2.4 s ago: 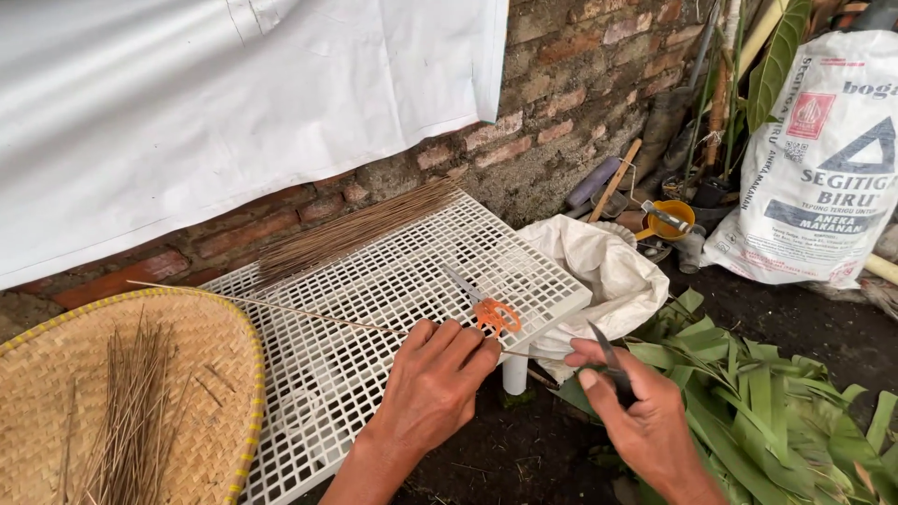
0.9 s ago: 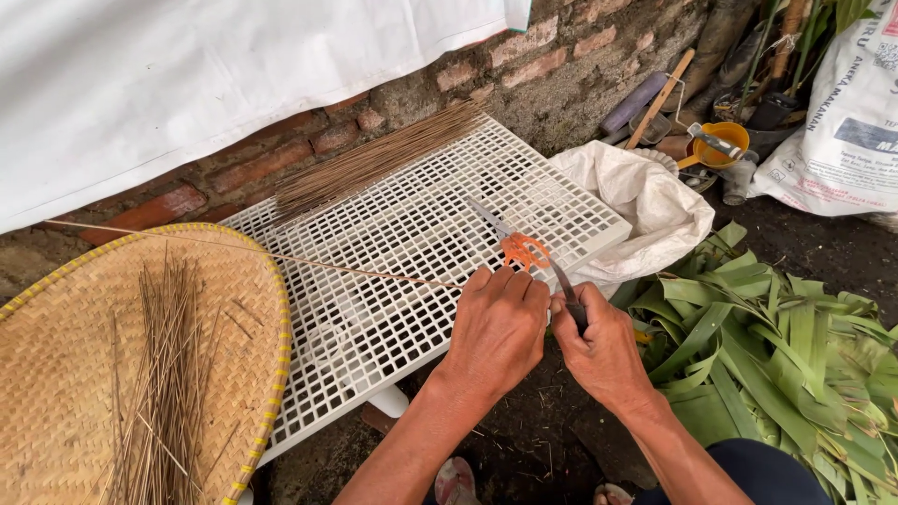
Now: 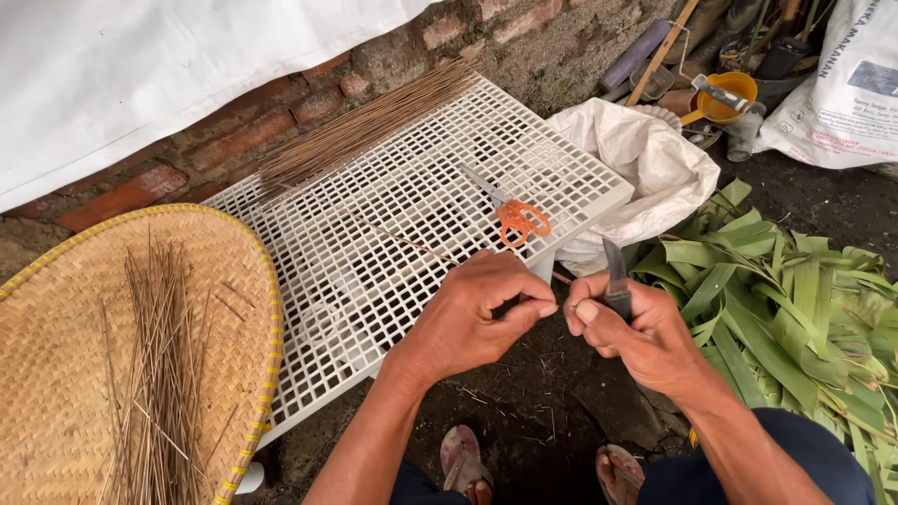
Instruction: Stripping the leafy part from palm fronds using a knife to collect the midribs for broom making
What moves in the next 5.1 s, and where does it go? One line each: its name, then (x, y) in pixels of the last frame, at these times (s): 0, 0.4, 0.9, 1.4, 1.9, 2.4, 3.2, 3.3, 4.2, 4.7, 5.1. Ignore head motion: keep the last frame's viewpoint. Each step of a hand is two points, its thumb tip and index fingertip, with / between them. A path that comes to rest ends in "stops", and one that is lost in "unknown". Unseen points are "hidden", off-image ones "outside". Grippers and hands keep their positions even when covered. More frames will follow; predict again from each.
small knife with dark handle: (617, 285) (629, 285) (590, 274) (519, 297) (613, 413) (614, 364) (615, 283) (605, 281) (589, 307) (578, 316) (587, 322)
thin brown palm midrib: (407, 241) (324, 226) (291, 229) (325, 228) (312, 243) (331, 235) (406, 253) (416, 256) (442, 256) (458, 255) (458, 258)
left hand: (550, 296)/(558, 308) (476, 256)/(481, 267) (474, 254)/(473, 262) (463, 260)/(467, 270) (443, 269)/(450, 278) (490, 285)/(494, 291) (527, 283)/(528, 290) (526, 285)/(535, 295) (561, 302)/(563, 310) (566, 312)/(565, 315) (570, 310)/(568, 319)
right hand: (580, 306)/(568, 306) (599, 299)/(592, 295) (557, 296)/(555, 296) (483, 303)/(505, 279) (576, 417)/(564, 400) (512, 359)/(520, 367) (594, 309)/(586, 305) (585, 307)/(583, 278) (603, 336)/(597, 306) (598, 352)/(591, 318) (603, 354)/(597, 318)

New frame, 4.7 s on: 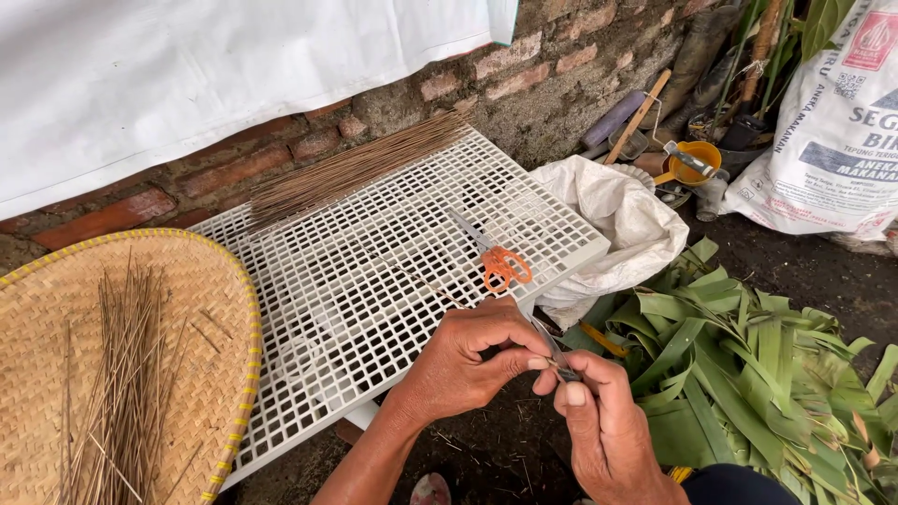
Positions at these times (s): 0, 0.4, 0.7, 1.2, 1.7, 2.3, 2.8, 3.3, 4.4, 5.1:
small knife with dark handle: (558, 359) (567, 365) (565, 364) (549, 379) (558, 376) (562, 380) (562, 377) (563, 373) (557, 373) (544, 390)
left hand: (548, 354)/(547, 357) (551, 353)/(550, 361) (550, 354)/(550, 365) (539, 362)/(550, 368) (549, 353)/(548, 372) (545, 360)/(546, 376) (544, 356)/(542, 376) (552, 356)/(546, 376) (547, 353)/(544, 371) (542, 359)/(552, 378)
right hand: (576, 395)/(571, 361) (581, 397)/(576, 362) (582, 397)/(577, 364) (565, 403)/(558, 368) (568, 394)/(554, 377) (564, 390)/(552, 395) (566, 389)/(556, 401) (572, 404)/(572, 372) (566, 401)/(570, 368) (555, 408)/(550, 378)

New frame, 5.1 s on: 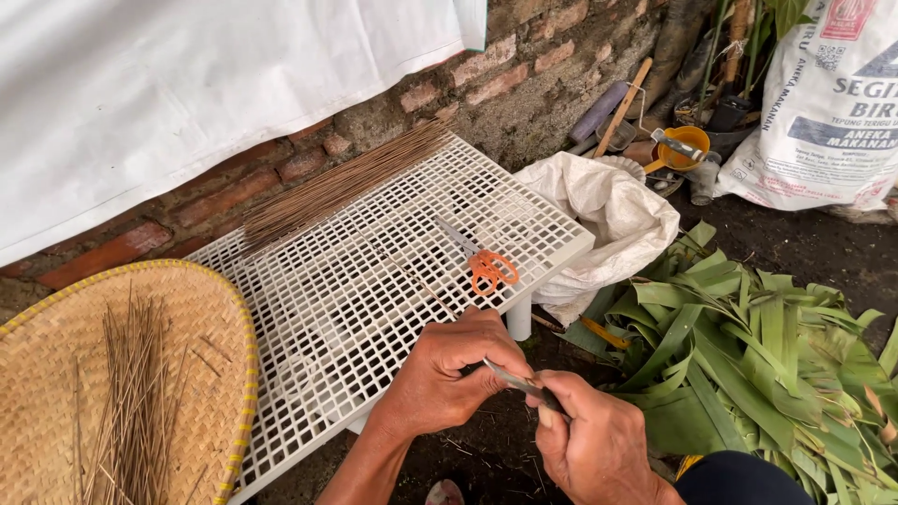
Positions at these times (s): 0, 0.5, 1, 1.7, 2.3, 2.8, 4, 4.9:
small knife with dark handle: (533, 390) (549, 375) stops
thin brown palm midrib: (435, 297) (436, 302) (433, 307) (422, 297) (423, 303) (424, 300) (431, 307) (440, 317)
left hand: (516, 361)/(529, 378) (536, 360)/(533, 374) (529, 359)/(532, 374) (517, 356)/(525, 371) (514, 357)/(522, 376) (516, 358)/(529, 373) (537, 355)/(537, 362) (547, 367)/(539, 377)
right hand: (544, 407)/(539, 377) (562, 404)/(554, 373) (559, 404)/(561, 368) (557, 390)/(551, 387) (556, 397)/(560, 366) (558, 397)/(566, 367) (559, 399)/(573, 356) (553, 398)/(568, 354)

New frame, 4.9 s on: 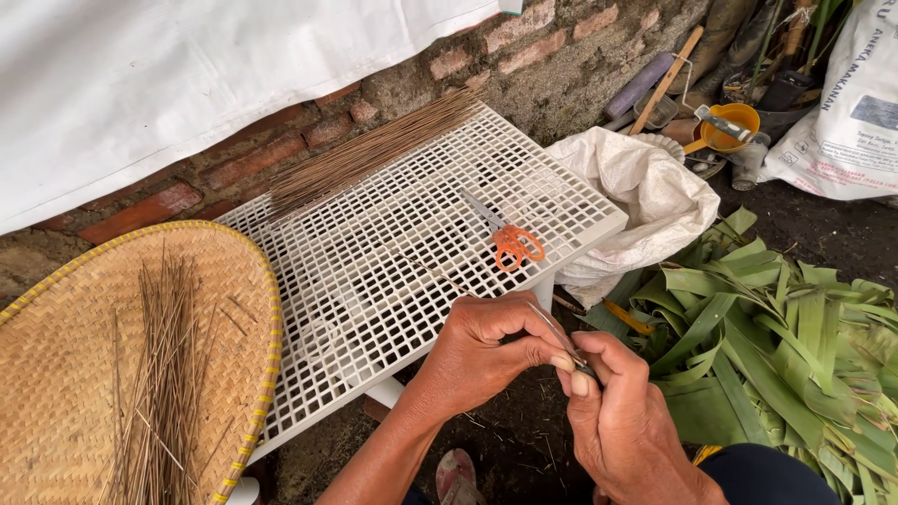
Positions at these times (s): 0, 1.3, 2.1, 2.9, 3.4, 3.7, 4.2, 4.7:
small knife with dark handle: (577, 358) (568, 367) (573, 356) (581, 355) (569, 345) (576, 359) (555, 360) (572, 360)
thin brown palm midrib: (464, 292) (462, 307) (499, 326) (538, 332) (582, 353) (575, 371) (565, 388) (582, 374)
left hand: (573, 349)/(564, 359) (538, 348)/(557, 357) (537, 351)/(546, 347) (512, 322)/(513, 319) (523, 334)/(528, 313) (503, 316)/(516, 327) (505, 342)/(527, 346) (506, 332)/(512, 330)
right hand: (575, 381)/(594, 337) (573, 384)/(580, 350) (578, 377)/(581, 337) (585, 374)/(578, 383) (574, 373)/(585, 326) (580, 377)/(589, 340) (564, 377)/(566, 339) (572, 377)/(579, 340)

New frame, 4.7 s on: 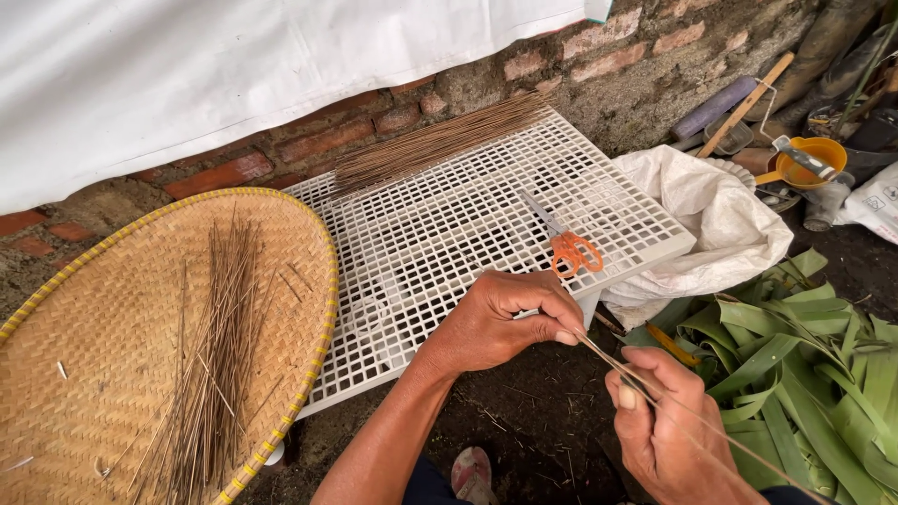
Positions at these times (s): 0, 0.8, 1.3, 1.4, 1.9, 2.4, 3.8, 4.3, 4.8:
small knife with dark handle: (626, 376) (614, 360) (609, 363) (608, 363) (616, 369) (613, 362) (596, 333) (645, 318) (696, 339)
thin brown palm midrib: (652, 389) (682, 390) (659, 401) (662, 404) (653, 400) (661, 391) (611, 354) (723, 346) (741, 372)
left hand: (576, 335)/(581, 334) (582, 340)/(592, 330) (576, 340)/(585, 341) (577, 340)/(584, 338) (561, 323)/(564, 321) (557, 321)/(560, 319) (528, 269)/(524, 219) (592, 318)/(597, 332) (575, 314)/(592, 321)
right hand: (625, 392)/(634, 357) (617, 385)/(626, 342) (616, 385)/(628, 344) (614, 386)/(627, 346) (617, 390)/(632, 344) (620, 386)/(635, 340) (611, 373)/(597, 317) (646, 341)/(620, 309) (694, 364)/(670, 334)

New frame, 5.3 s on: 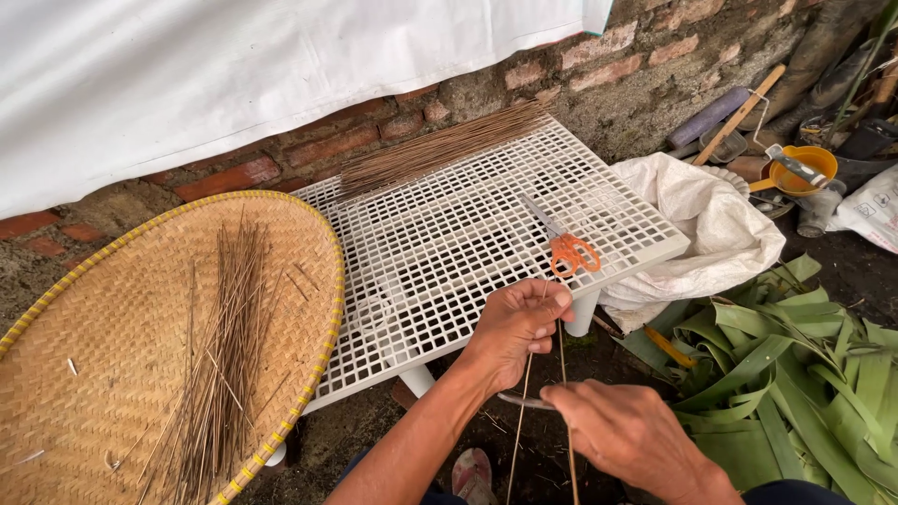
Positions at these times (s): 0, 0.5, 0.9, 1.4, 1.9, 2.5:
small knife with dark handle: (547, 405) (533, 441) (596, 410) (694, 332) (667, 358) (684, 308)
thin brown palm midrib: (565, 393) (549, 402) (462, 352) (575, 354) (520, 386) outside
left hand: (572, 300)/(568, 300) (557, 313)/(519, 330) (472, 206)/(483, 208) (595, 349)/(608, 359) (571, 368)/(587, 378) (533, 364)/(544, 366)
right hand: (571, 411)/(548, 394) (558, 442)/(541, 423) (594, 411)/(599, 365) (669, 330)/(671, 303) (631, 347)/(628, 342) (663, 327)/(651, 346)

